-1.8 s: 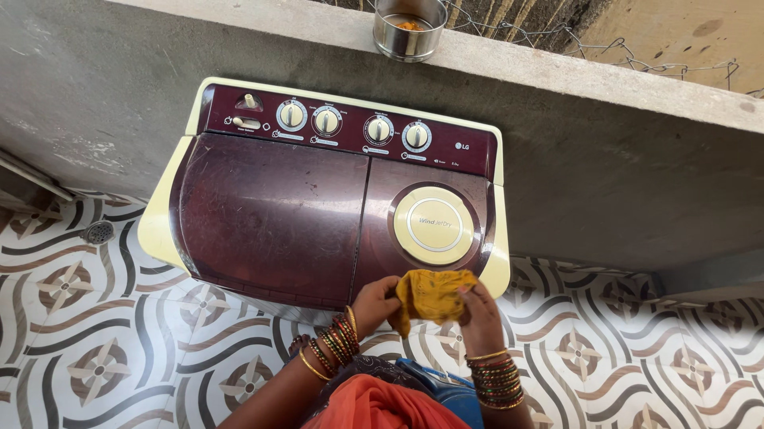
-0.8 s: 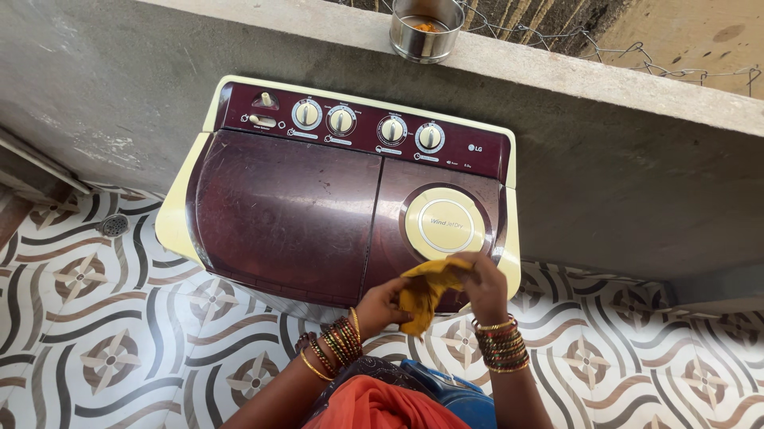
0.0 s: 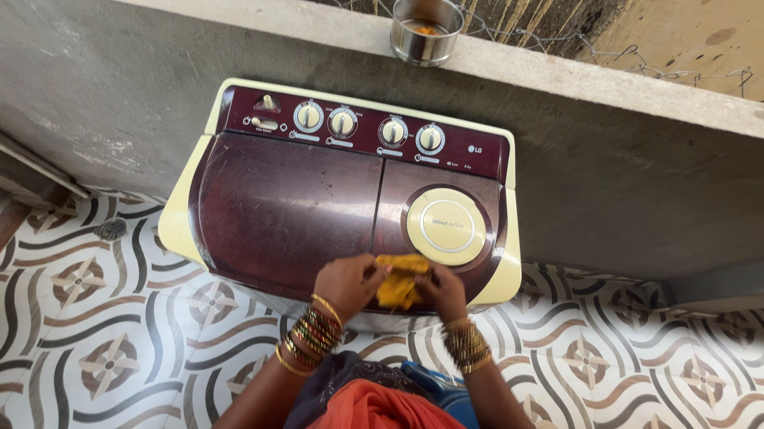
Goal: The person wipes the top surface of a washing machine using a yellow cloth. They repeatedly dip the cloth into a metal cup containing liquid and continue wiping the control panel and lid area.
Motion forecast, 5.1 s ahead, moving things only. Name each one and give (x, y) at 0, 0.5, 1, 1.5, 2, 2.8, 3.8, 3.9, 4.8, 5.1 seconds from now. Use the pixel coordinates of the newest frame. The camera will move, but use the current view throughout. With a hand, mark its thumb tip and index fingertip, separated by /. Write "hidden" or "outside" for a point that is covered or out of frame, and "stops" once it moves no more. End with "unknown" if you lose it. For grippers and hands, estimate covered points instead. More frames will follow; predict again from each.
yellow cloth: (401, 279) (404, 263) (386, 192) (384, 192) (364, 294) (388, 169) (435, 182) (434, 179) (514, 191) (472, 187)
left hand: (387, 270)/(372, 279) (360, 257)/(353, 232) (346, 223)/(343, 199) (342, 223)/(341, 201) (346, 226)/(344, 201) (347, 230)/(345, 208) (415, 223)/(402, 192) stops
right hand: (417, 278)/(419, 266) (377, 293)/(385, 260) (362, 207)/(376, 182) (360, 204)/(375, 181) (324, 316)/(352, 284) (364, 185)/(381, 161) (425, 191)/(419, 179) (429, 192)/(419, 181) (525, 189)/(525, 175) (471, 194)/(472, 188)

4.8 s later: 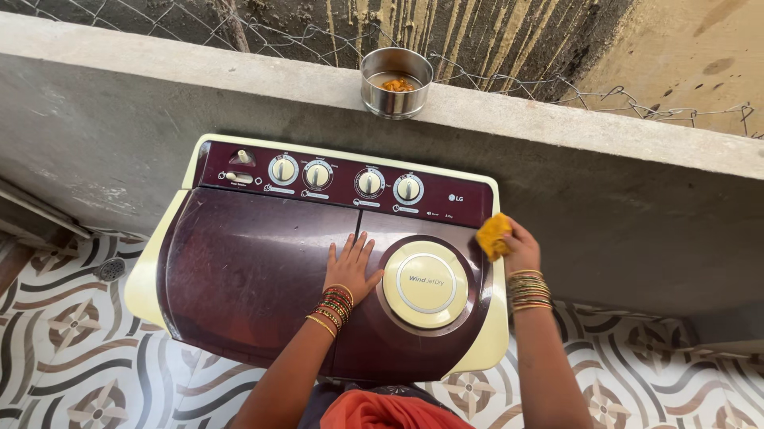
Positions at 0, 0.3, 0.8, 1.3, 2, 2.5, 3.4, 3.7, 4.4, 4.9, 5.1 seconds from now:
yellow cloth: (493, 236) (447, 233) (490, 222) (411, 203) (403, 203) (457, 194) (496, 251) (495, 281) (447, 368) (516, 249) (500, 211)
right hand: (504, 234)/(504, 219) (446, 240)/(446, 235) (491, 219)/(496, 214) (416, 213)/(411, 211) (414, 215)/(397, 203) (456, 212)/(431, 204) (488, 261)/(485, 243) (485, 293)/(483, 273) (452, 372)/(454, 355) (531, 245)/(531, 236) (504, 212)/(506, 203)

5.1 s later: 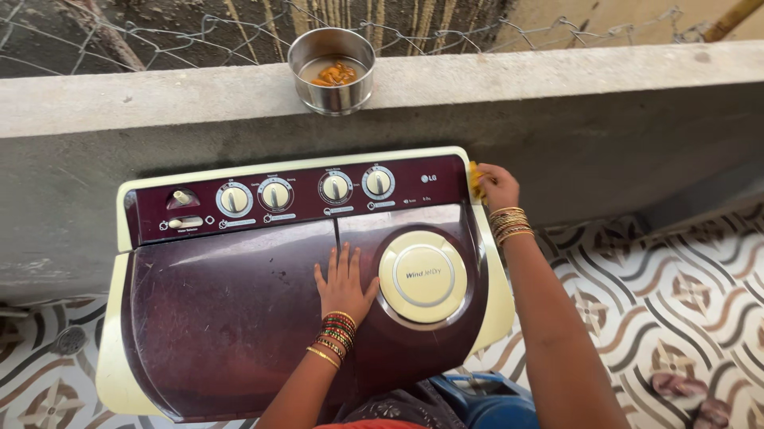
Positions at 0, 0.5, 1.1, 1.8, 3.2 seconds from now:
yellow cloth: (476, 181) (487, 226) (508, 304) (482, 344) (384, 235)
right hand: (480, 182)/(480, 171) (484, 224)/(486, 221) (506, 306)/(515, 305) (481, 340)/(489, 346) (391, 234)/(385, 230)

